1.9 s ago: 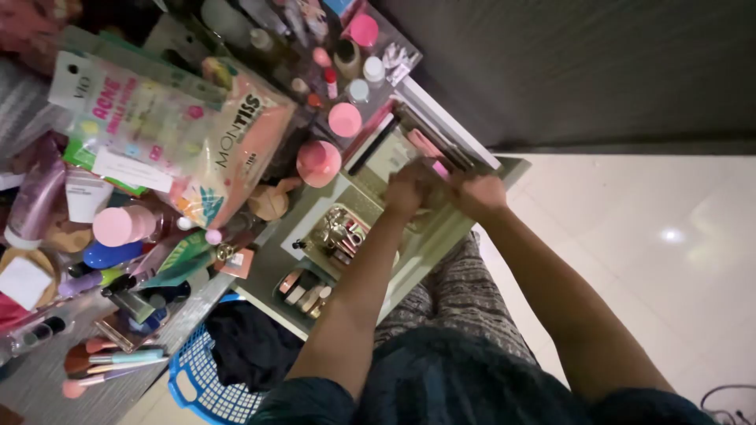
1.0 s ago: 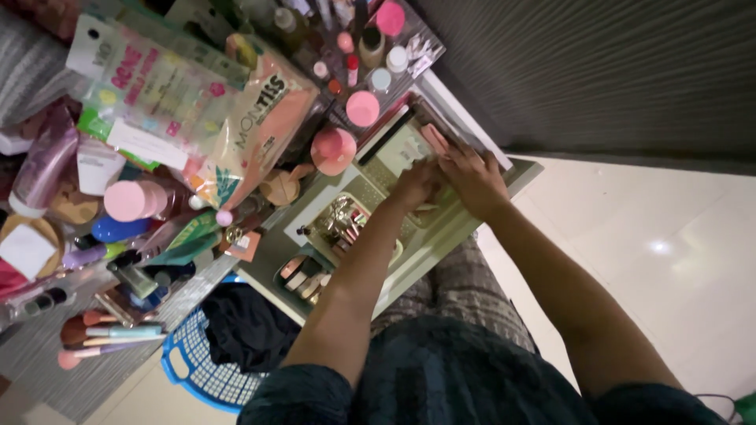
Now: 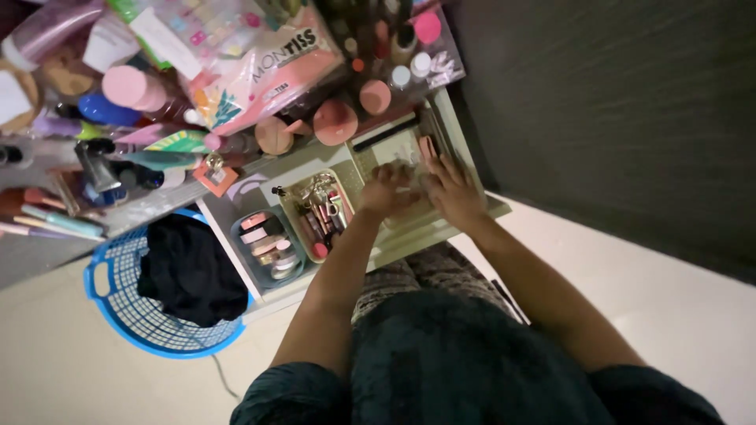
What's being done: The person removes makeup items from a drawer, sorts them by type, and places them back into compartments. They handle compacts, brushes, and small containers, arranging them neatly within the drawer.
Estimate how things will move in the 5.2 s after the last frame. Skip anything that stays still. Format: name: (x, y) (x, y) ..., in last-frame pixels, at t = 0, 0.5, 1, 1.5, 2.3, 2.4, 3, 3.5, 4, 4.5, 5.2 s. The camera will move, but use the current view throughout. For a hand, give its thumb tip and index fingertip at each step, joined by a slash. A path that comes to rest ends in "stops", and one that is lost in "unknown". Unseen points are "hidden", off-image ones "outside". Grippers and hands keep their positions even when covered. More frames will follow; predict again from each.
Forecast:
pink oval three-pan makeup palette: hidden hidden hidden (404, 200) (385, 209) (392, 207) (400, 208) (401, 212) (396, 209) (395, 191) (361, 191)
clear oval palette lid: hidden hidden hidden hidden hidden hidden hidden hidden hidden (395, 191) (361, 191)
left hand: (402, 191)/(403, 163) (388, 170)/(388, 168) (417, 197)/(407, 188) (400, 205)/(398, 198) (390, 220)/(381, 196) (394, 222)/(383, 189) (401, 222)/(388, 188) (403, 230)/(388, 193) (395, 232)/(377, 193) (377, 219)/(354, 172) (363, 204)/(351, 185)
right hand: (430, 189)/(424, 173) (432, 195)/(426, 176) (432, 197)/(427, 175) (434, 206)/(430, 187) (399, 231)/(392, 201) (407, 225)/(399, 201) (414, 226)/(414, 205) (418, 228)/(415, 207) (422, 210)/(409, 194) (420, 184)/(416, 169) (367, 177)/(369, 162)

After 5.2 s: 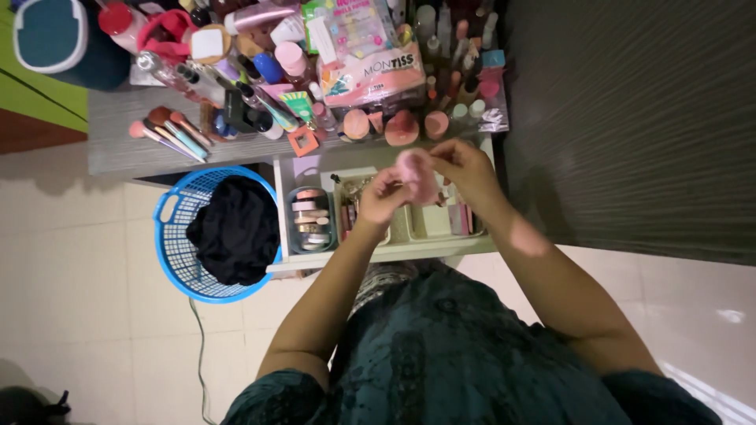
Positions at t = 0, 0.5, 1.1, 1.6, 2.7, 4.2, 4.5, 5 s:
pink oval three-pan makeup palette: (417, 175) (389, 160) (388, 159) (397, 163) (394, 164) (383, 160) stops
clear oval palette lid: (417, 175) (389, 159) (388, 158) (398, 161) (482, 146) (502, 195) stops
left hand: (415, 186)/(409, 171) (396, 172)/(388, 160) (345, 157)/(377, 144) (356, 157)/(389, 150) (348, 159)/(382, 145) (361, 161)/(371, 140) stops
right hand: (427, 163)/(431, 153) (405, 180)/(404, 143) (402, 179)/(400, 139) (402, 186)/(396, 144) (499, 146)/(482, 145) (517, 204)/(491, 189) stops

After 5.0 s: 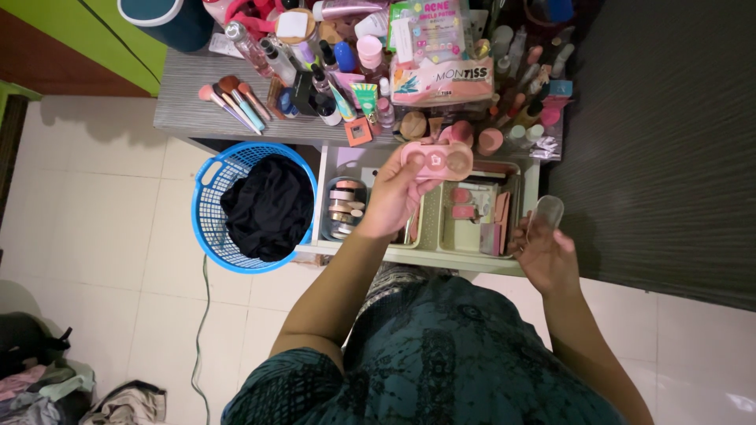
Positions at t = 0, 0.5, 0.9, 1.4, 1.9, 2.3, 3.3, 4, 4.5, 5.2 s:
pink oval three-pan makeup palette: (436, 161) (438, 161) (445, 167) (464, 175) (468, 176) (464, 177) (458, 144) (460, 141) (465, 142) (465, 228)
clear oval palette lid: (545, 220) (547, 221) (548, 219) (550, 200) (486, 178) (464, 175) (458, 143) (460, 140) (465, 141) hidden
left hand: (418, 158)/(425, 141) (421, 163)/(426, 143) (341, 155)/(445, 134) (370, 162)/(461, 138) (386, 148)/(457, 147) (422, 153)/(460, 145) (431, 145)/(421, 144) (482, 183)/(473, 203) (495, 224)/(469, 227) (450, 232)/(460, 222)
right hand: (558, 233)/(532, 212) (560, 233)/(535, 213) (563, 233)/(535, 211) (547, 222)/(549, 184) (488, 200)/(486, 154) (469, 201)/(463, 155) (468, 151)/(478, 145) (466, 148)/(475, 137) (476, 150)/(486, 143) (476, 235)/(474, 226)

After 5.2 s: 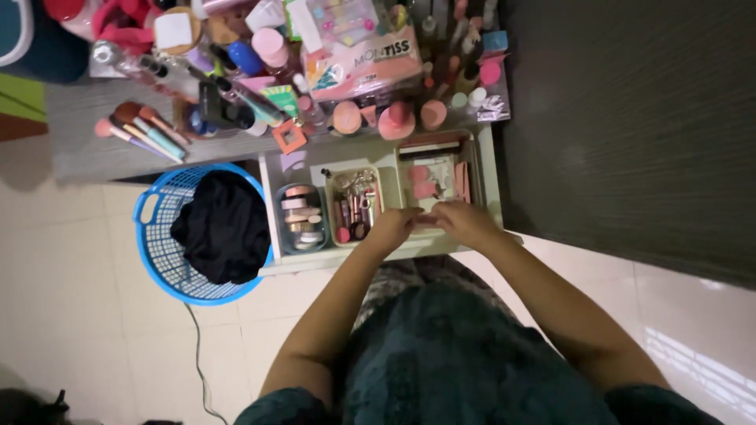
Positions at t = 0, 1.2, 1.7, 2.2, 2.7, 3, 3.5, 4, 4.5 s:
small white tube: hidden (427, 165) (430, 169) (433, 170) (471, 154) (468, 152) hidden hidden hidden
left hand: (413, 225)/(421, 211) (440, 212)/(436, 190) (428, 209)/(434, 186) (417, 193)/(423, 171) (415, 191)/(420, 168) (416, 192)/(421, 168) (414, 186)/(422, 168) (421, 206)/(424, 198) (436, 213)/(431, 210)
right hand: (439, 225)/(435, 215) (426, 155)/(430, 154) (436, 162)/(442, 160) (446, 171)/(447, 171) (474, 157)/(482, 153) (468, 154)/(475, 147) (446, 195)/(447, 191) (465, 209)/(463, 208) (468, 214)/(463, 205)

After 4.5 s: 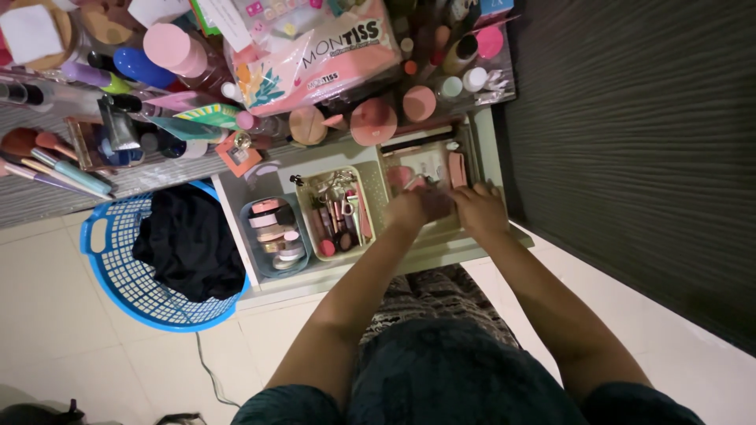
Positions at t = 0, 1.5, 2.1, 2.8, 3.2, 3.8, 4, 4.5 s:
lilac-pink square compact: hidden (447, 201) (446, 188) (431, 198) (436, 205) stops
small round pink blush: (400, 176) (400, 176) (400, 176) (390, 174) (385, 173) (388, 166) (388, 167) (390, 171)
left hand: (420, 206)/(415, 201) (443, 210)/(437, 206) (432, 195)/(437, 200) (395, 210)/(388, 174) (387, 191)/(385, 175) (390, 191)/(390, 180) (381, 172)/(381, 165) (382, 164)/(374, 153)
right hand: (457, 204)/(450, 194) (463, 204)/(463, 186) (457, 200)/(461, 181) (443, 205)/(445, 200) (451, 211)/(453, 203) (436, 212)/(449, 201) (433, 217)/(447, 199) (434, 219)/(449, 202)

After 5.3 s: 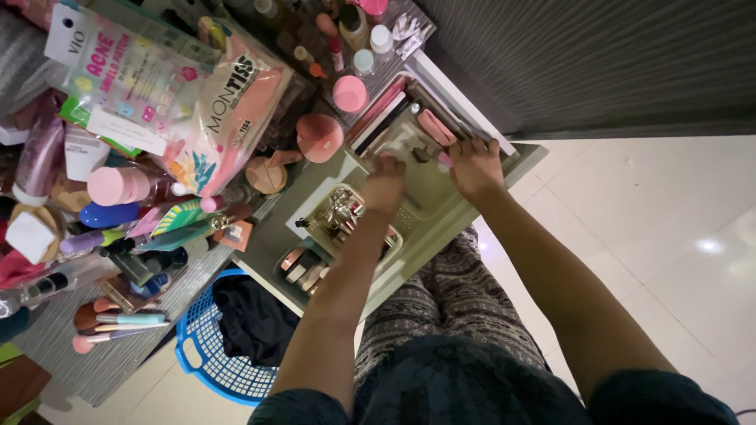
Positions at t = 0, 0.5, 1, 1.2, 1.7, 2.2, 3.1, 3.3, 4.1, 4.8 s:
left hand: (401, 168)/(398, 166) (404, 173)/(404, 157) (395, 160)/(395, 162) (392, 165)/(392, 172) (377, 168)/(366, 167) (375, 168)/(364, 156) (402, 130)/(392, 123) (407, 120)/(394, 125) (404, 122)/(395, 121) (397, 122)/(386, 115)

